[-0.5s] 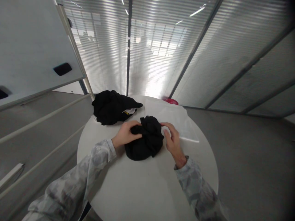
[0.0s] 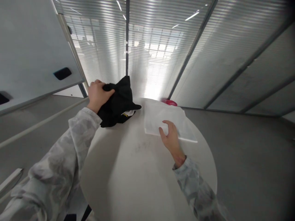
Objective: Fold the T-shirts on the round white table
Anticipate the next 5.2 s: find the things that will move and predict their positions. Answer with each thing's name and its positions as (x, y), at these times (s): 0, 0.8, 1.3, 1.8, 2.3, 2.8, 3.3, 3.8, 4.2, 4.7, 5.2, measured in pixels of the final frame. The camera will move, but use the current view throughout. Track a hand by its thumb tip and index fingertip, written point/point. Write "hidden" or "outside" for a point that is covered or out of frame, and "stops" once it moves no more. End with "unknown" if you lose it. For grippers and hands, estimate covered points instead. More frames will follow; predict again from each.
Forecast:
black T-shirt with white print: (116, 98) (112, 111) stops
white T-shirt: (168, 121) (168, 121) (163, 139) (161, 140) (163, 140) (161, 142) (155, 152) (151, 158) (150, 158) (156, 149) (155, 144)
left hand: (114, 93)/(109, 92) (138, 121)/(136, 113) (145, 130)/(141, 123) (143, 130)/(142, 131) (146, 131)/(141, 119) (144, 140)/(141, 141) (148, 146)/(148, 133) (141, 131)/(139, 143) (145, 146)/(143, 139) (141, 133)/(141, 127) (144, 131)/(144, 130)
right hand: (161, 128)/(163, 123) (165, 129)/(167, 129) (153, 141)/(154, 143) (169, 131)/(169, 133) (164, 129)/(162, 130) (163, 132)/(166, 128) (169, 126)/(169, 127) (165, 128)/(169, 128) (163, 134)/(166, 135) (178, 121)/(174, 118) unknown

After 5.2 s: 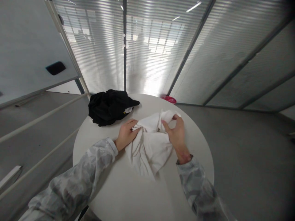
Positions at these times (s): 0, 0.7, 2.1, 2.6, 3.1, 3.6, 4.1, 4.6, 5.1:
white T-shirt: (151, 141) (149, 136) (131, 97) (134, 97) stops
left hand: (141, 128)/(141, 127) (137, 123)/(135, 112) (134, 124)/(134, 118) (136, 132)/(136, 126) (133, 133)/(134, 127) (133, 133)/(134, 127) (133, 134)/(134, 127) (132, 137)/(133, 130) (131, 145)/(132, 131)

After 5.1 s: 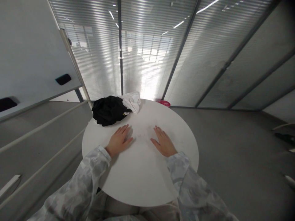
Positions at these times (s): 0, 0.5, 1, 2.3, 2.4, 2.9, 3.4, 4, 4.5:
black T-shirt with white print: (108, 110) (108, 110) (108, 110) (108, 110) (108, 110) (109, 110) (119, 113) (132, 123) (136, 127)
left hand: (132, 139)/(132, 128) (136, 150)/(133, 132) (136, 149)/(134, 132) (136, 149)/(134, 132) (136, 147)/(134, 132) (116, 115)/(107, 109) (129, 126)/(131, 120) (144, 150)/(150, 142) (128, 127)/(126, 124)
right hand: (152, 140)/(153, 128) (148, 146)/(151, 131) (148, 146)/(151, 132) (149, 146)/(151, 132) (149, 146)/(150, 132) (150, 131)/(150, 129) (154, 126)/(154, 121) (148, 133)/(146, 131) (157, 127)/(156, 126)

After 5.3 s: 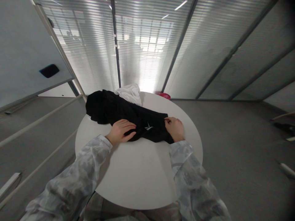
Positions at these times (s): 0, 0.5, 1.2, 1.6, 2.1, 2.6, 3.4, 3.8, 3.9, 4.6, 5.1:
black T-shirt with white print: (137, 122) (138, 122) (143, 126) (141, 128) (144, 136) (142, 138) (144, 133) (144, 135) (144, 135) (145, 135) (145, 133)
left hand: (135, 132)/(136, 130) (126, 125)/(127, 123) (139, 139)/(141, 138) (135, 128)/(129, 114) (139, 141)/(141, 129) (130, 131)/(133, 123) (136, 144)/(142, 139) (127, 129)/(132, 125) (128, 128)/(130, 123) (120, 122)/(123, 121) (102, 112)/(101, 110)
right hand: (167, 120)/(165, 120) (158, 124)/(159, 119) (161, 122)/(160, 123) (154, 126)/(155, 119) (153, 125)/(152, 120) (153, 127)/(153, 129) (155, 130)/(153, 127) (152, 131)/(149, 132) (151, 120)/(148, 120) (158, 121)/(161, 125) (165, 119)/(165, 119)

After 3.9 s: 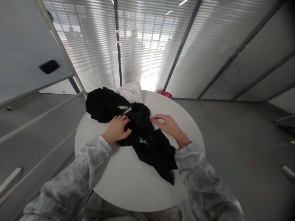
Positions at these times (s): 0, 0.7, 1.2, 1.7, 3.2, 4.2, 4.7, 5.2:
left hand: (129, 128)/(131, 123) (120, 121)/(124, 121) (102, 111)/(101, 109) (128, 122)/(131, 114) (128, 105)/(128, 102) (138, 134)/(141, 123) (132, 128)/(137, 119) (133, 143)/(134, 137)
right hand: (152, 120)/(150, 120) (160, 121)/(163, 125) (167, 119)/(166, 120) (162, 120)/(162, 115) (163, 112)/(164, 108) (152, 125)/(152, 116) (156, 121)/(155, 117) (148, 137)/(149, 137)

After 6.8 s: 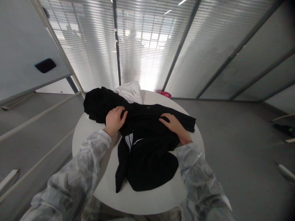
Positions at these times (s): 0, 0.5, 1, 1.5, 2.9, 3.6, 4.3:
black T-shirt with white print: (146, 138) (146, 138) (145, 138) (145, 139) (148, 136) (151, 144) (148, 146)
left hand: (127, 113)/(126, 110) (121, 107)/(119, 107) (115, 99)/(115, 90) (135, 135)/(131, 131) (141, 164)/(148, 139) (141, 158)/(141, 149) (142, 150)/(147, 132)
right hand: (161, 120)/(160, 117) (160, 120)/(161, 118) (159, 121)/(159, 115) (157, 124)/(156, 119) (155, 122)/(155, 112) stops

